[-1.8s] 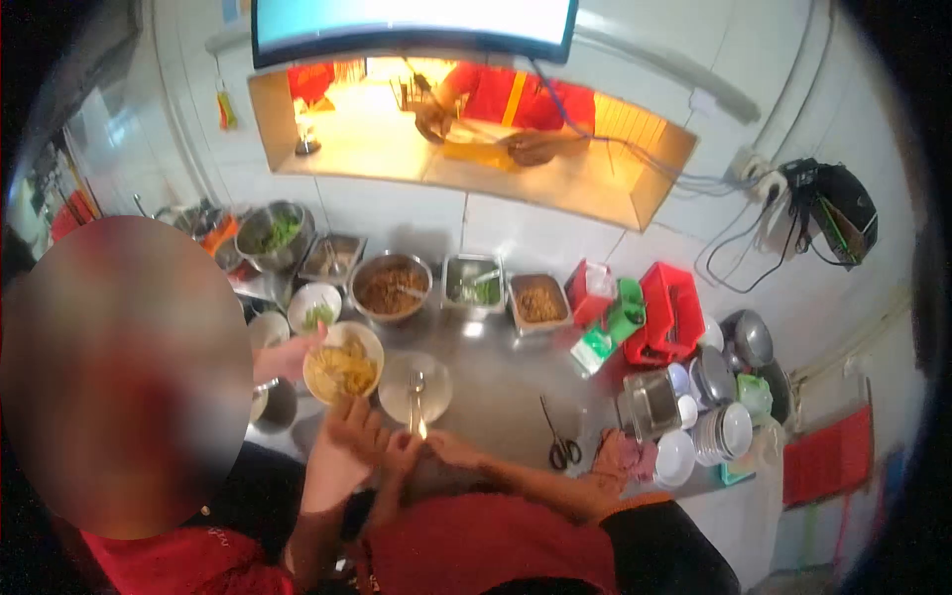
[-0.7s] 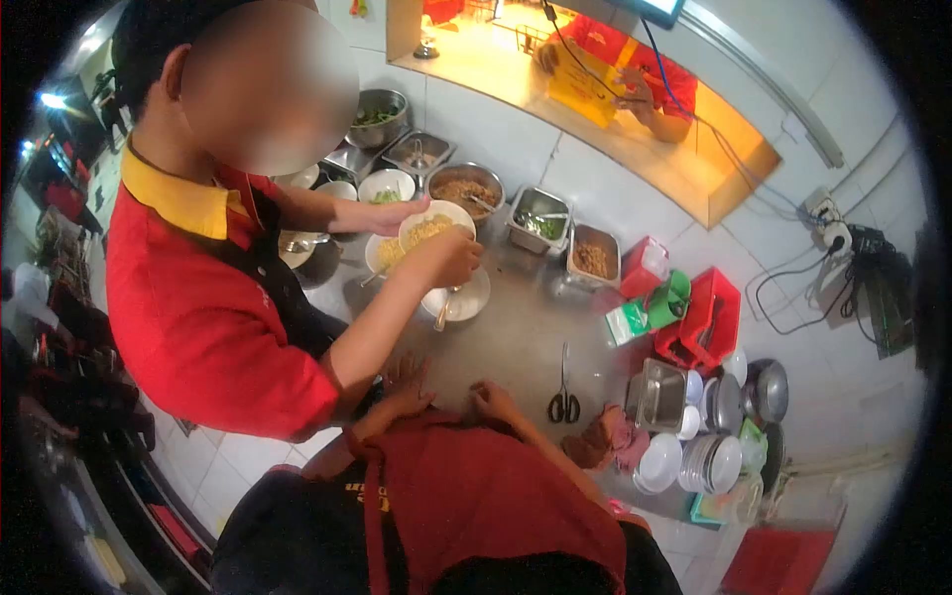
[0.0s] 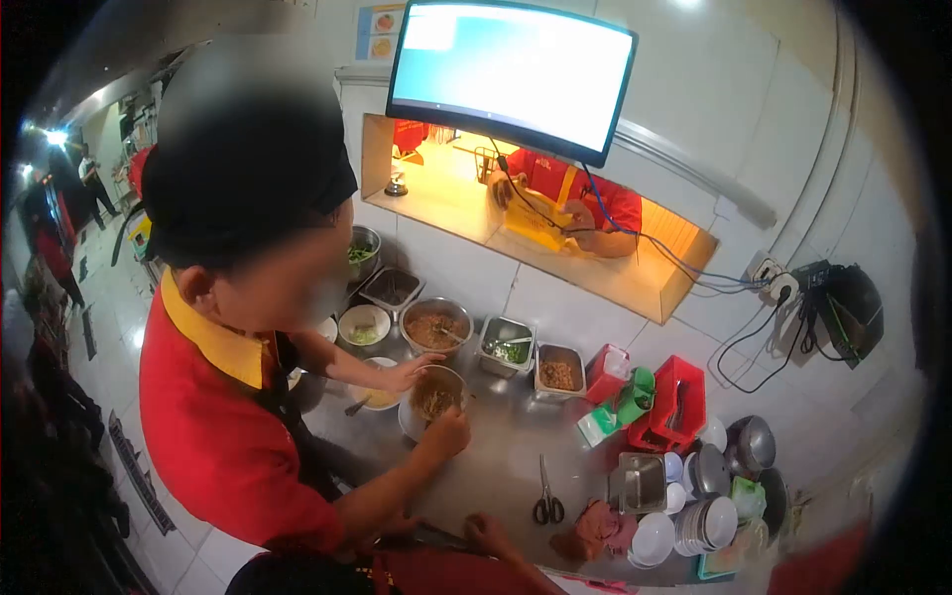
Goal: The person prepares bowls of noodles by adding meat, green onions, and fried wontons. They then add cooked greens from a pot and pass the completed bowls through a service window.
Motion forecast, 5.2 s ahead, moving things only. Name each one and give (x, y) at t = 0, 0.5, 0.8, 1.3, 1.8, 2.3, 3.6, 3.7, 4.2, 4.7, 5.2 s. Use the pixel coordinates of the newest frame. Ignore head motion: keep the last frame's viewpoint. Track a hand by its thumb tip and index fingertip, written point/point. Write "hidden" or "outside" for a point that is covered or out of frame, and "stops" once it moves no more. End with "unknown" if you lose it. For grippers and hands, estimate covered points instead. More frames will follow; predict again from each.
flat-handled steel serving spoon: (449, 335) (449, 335) (449, 335) (449, 335) (449, 335) (449, 335) (449, 335) (449, 335) (443, 324) (430, 341) (421, 350)
left hand: (459, 432)/(457, 426) (423, 533)/(413, 496) (419, 537)/(414, 497) (418, 536)/(414, 496) (446, 508)/(438, 482) (462, 493)/(460, 472) (370, 414)/(371, 419) (360, 389)/(356, 389) (362, 376)/(357, 376) (409, 327)/(404, 332) (395, 336)/(391, 339)
right hand: (470, 520)/(470, 514) (475, 531)/(475, 523) (479, 536)/(480, 528) (481, 537)/(482, 529) (519, 527)/(522, 519) (530, 529)/(535, 526) (507, 465)/(510, 465) (488, 424)/(491, 422) (449, 324)/(452, 326) (439, 335)/(437, 339) (425, 342)/(422, 347)

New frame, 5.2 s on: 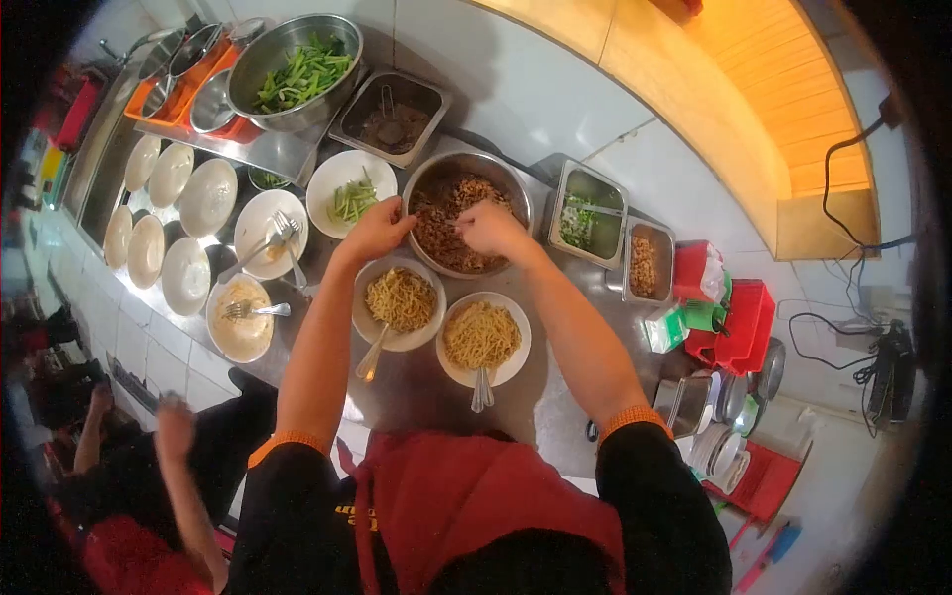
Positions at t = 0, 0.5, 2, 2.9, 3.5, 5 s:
flat-handled steel serving spoon: (455, 226) (453, 211) (436, 289) (475, 225) (501, 336) (514, 293)
left hand: (412, 215)/(404, 218) (371, 233)/(373, 235) (331, 282)/(336, 285) (384, 237)/(381, 235) (342, 343)/(350, 340) (315, 308)/(327, 306)
right hand: (467, 226)/(460, 227) (472, 217)/(463, 224) (451, 321)/(442, 296) (502, 239)/(488, 240) (516, 373)/(516, 349) (533, 317)/(527, 300)

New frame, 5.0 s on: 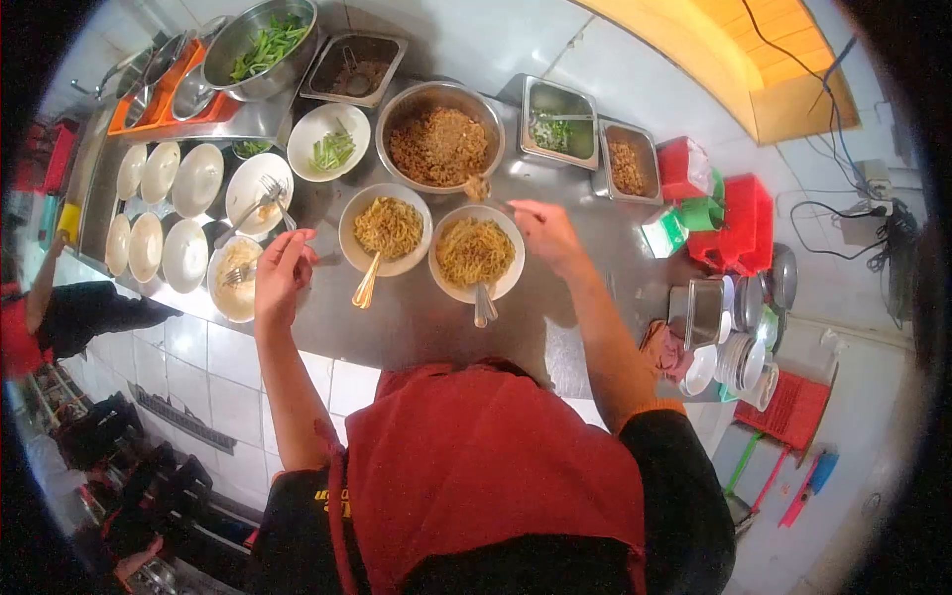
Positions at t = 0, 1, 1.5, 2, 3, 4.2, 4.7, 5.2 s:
flat-handled steel serving spoon: (495, 198) (448, 143) (461, 149) stops
small steel garnish spoon: (567, 118) (567, 118) (555, 115) (558, 132) (535, 195) (547, 136) (562, 158) (556, 141)
left hand: (300, 231)/(312, 231) (329, 213)/(340, 214) (406, 175)/(406, 187) (426, 277)/(424, 290) (366, 278)/(376, 286) (537, 103)/(526, 97) (548, 113)/(549, 108) (532, 103)/(522, 102)
right hand: (516, 213)/(507, 199) (473, 147)/(463, 143) (567, 115)/(568, 115) (572, 133)/(573, 135) (561, 212)/(550, 202) (573, 143)/(568, 137) (572, 165)/(570, 171) (580, 155)/(570, 157)

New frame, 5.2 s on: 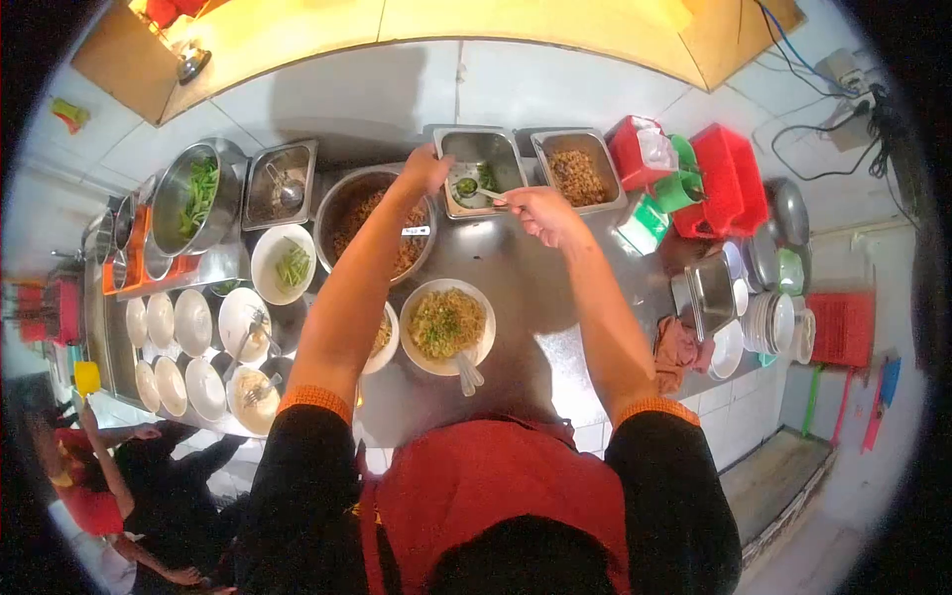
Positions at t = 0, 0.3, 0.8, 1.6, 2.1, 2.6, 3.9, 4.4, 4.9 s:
small steel garnish spoon: (480, 190) (446, 193) (363, 322) (480, 157) (471, 169) stops
rectangular steel pan of brown topping: (577, 171) (577, 171) (577, 171) (577, 171) (577, 171) (580, 177) (457, 415) (364, 464) (414, 447)
small steel topping spoon: hidden hidden hidden hidden (556, 158) (589, 189) (495, 390) (460, 348) (422, 442)
left hand: (450, 154)/(444, 155) (352, 197)/(354, 190) (274, 407)/(283, 400) (288, 357)/(298, 352) (467, 314)/(472, 303) (573, 198)/(563, 216) (425, 437)/(429, 437) (352, 488)/(353, 481) (397, 471)/(398, 479)
right hand: (510, 196)/(502, 202) (477, 205)/(464, 205) (390, 340)/(375, 324) (496, 152)/(494, 147) (555, 165)/(560, 157) (592, 195)/(599, 195) (524, 396)/(515, 401) (481, 371)/(475, 354) (443, 441)/(445, 433)

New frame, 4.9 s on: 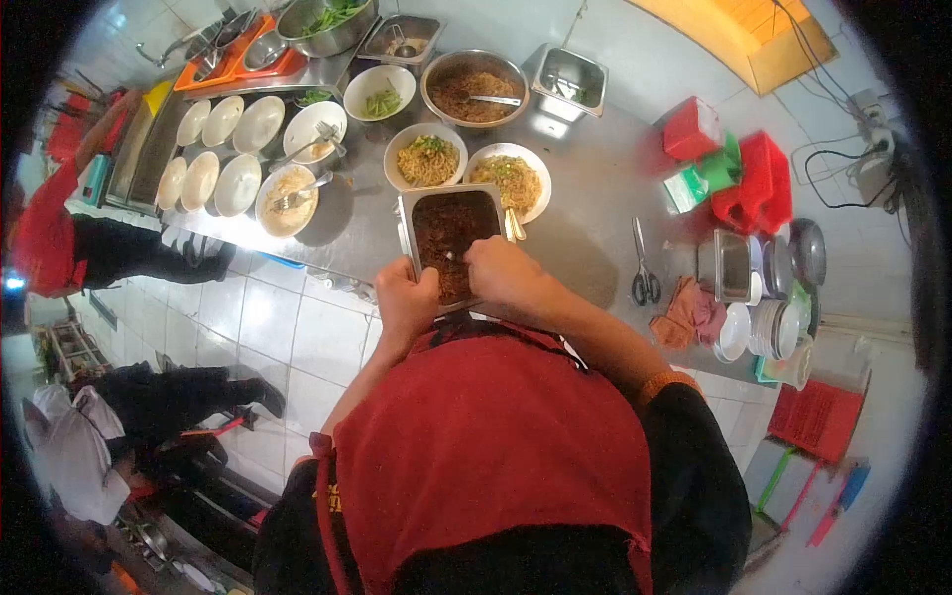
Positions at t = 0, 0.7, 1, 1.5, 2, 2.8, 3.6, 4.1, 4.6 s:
rectangular steel pan of brown topping: (454, 244) (398, 247) (389, 257) (487, 236) (448, 242) (447, 208) (551, 160) (633, 155) (635, 139)
small steel topping spoon: (457, 256) (446, 134) (447, 129) (489, 248) (524, 172) (468, 204) (565, 171) (668, 156) (668, 156)
left hand: (424, 266)/(418, 281) (371, 269)/(378, 263) (362, 284)/(368, 277) (445, 252)/(443, 260) (412, 255)/(419, 257) (412, 225)/(415, 233) (513, 161)/(518, 164) (618, 146)/(616, 145) (582, 315)/(575, 323)
right hand: (480, 258)/(481, 257) (465, 140)/(456, 148) (464, 155)/(453, 133) (517, 251)/(510, 248) (550, 179)/(543, 168) (492, 184)/(488, 186) (599, 163)/(594, 137) (651, 371)/(665, 362) (629, 399)/(634, 392)

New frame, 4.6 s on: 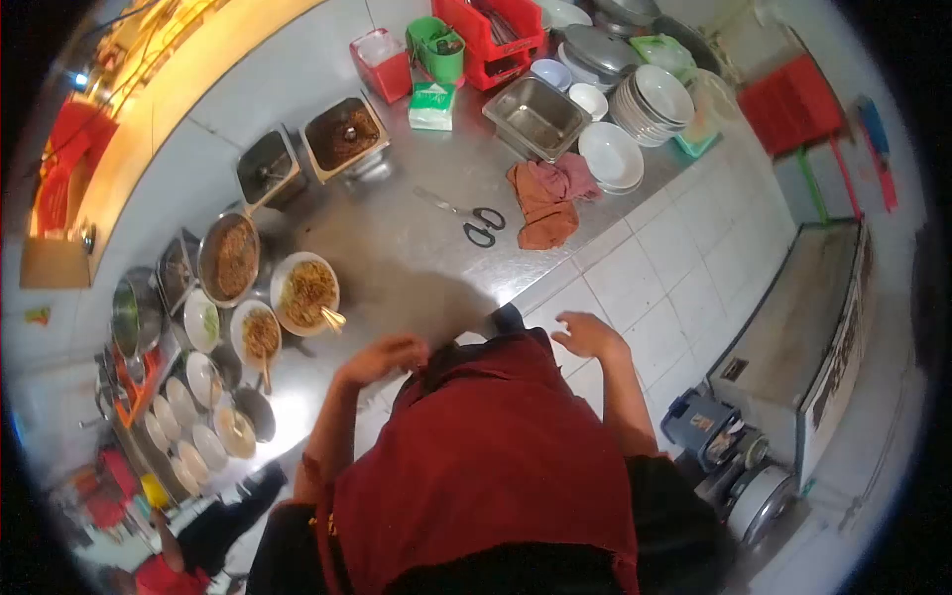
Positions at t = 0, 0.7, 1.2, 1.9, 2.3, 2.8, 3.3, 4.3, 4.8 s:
clear plastic tub of fried wontons: hidden hidden hidden (504, 302) (505, 386) (464, 479) (460, 554) (315, 441) (290, 434)
metal tongs: hidden hidden hidden (524, 296) (530, 406) (511, 469) (570, 523) (334, 403) (336, 375)
golden fried wonton piece: hidden hidden hidden hidden hidden (473, 474) (471, 546) (315, 407) (289, 403)
left hand: (414, 342)/(423, 346) (461, 336)/(455, 334) (448, 295)/(445, 295) (488, 320)/(487, 322) (485, 413)/(486, 415) (458, 517)/(458, 512) (452, 584)/(457, 585) (327, 514)/(327, 513) (292, 501)/(284, 491)
right hand: (556, 332)/(561, 316) (678, 379)/(681, 377) (694, 365)/(698, 370) (696, 362)/(699, 364) (646, 385)/(646, 375) (532, 469)/(526, 465) (600, 556)/(594, 556) (354, 387)/(364, 380) (362, 370)/(354, 361)

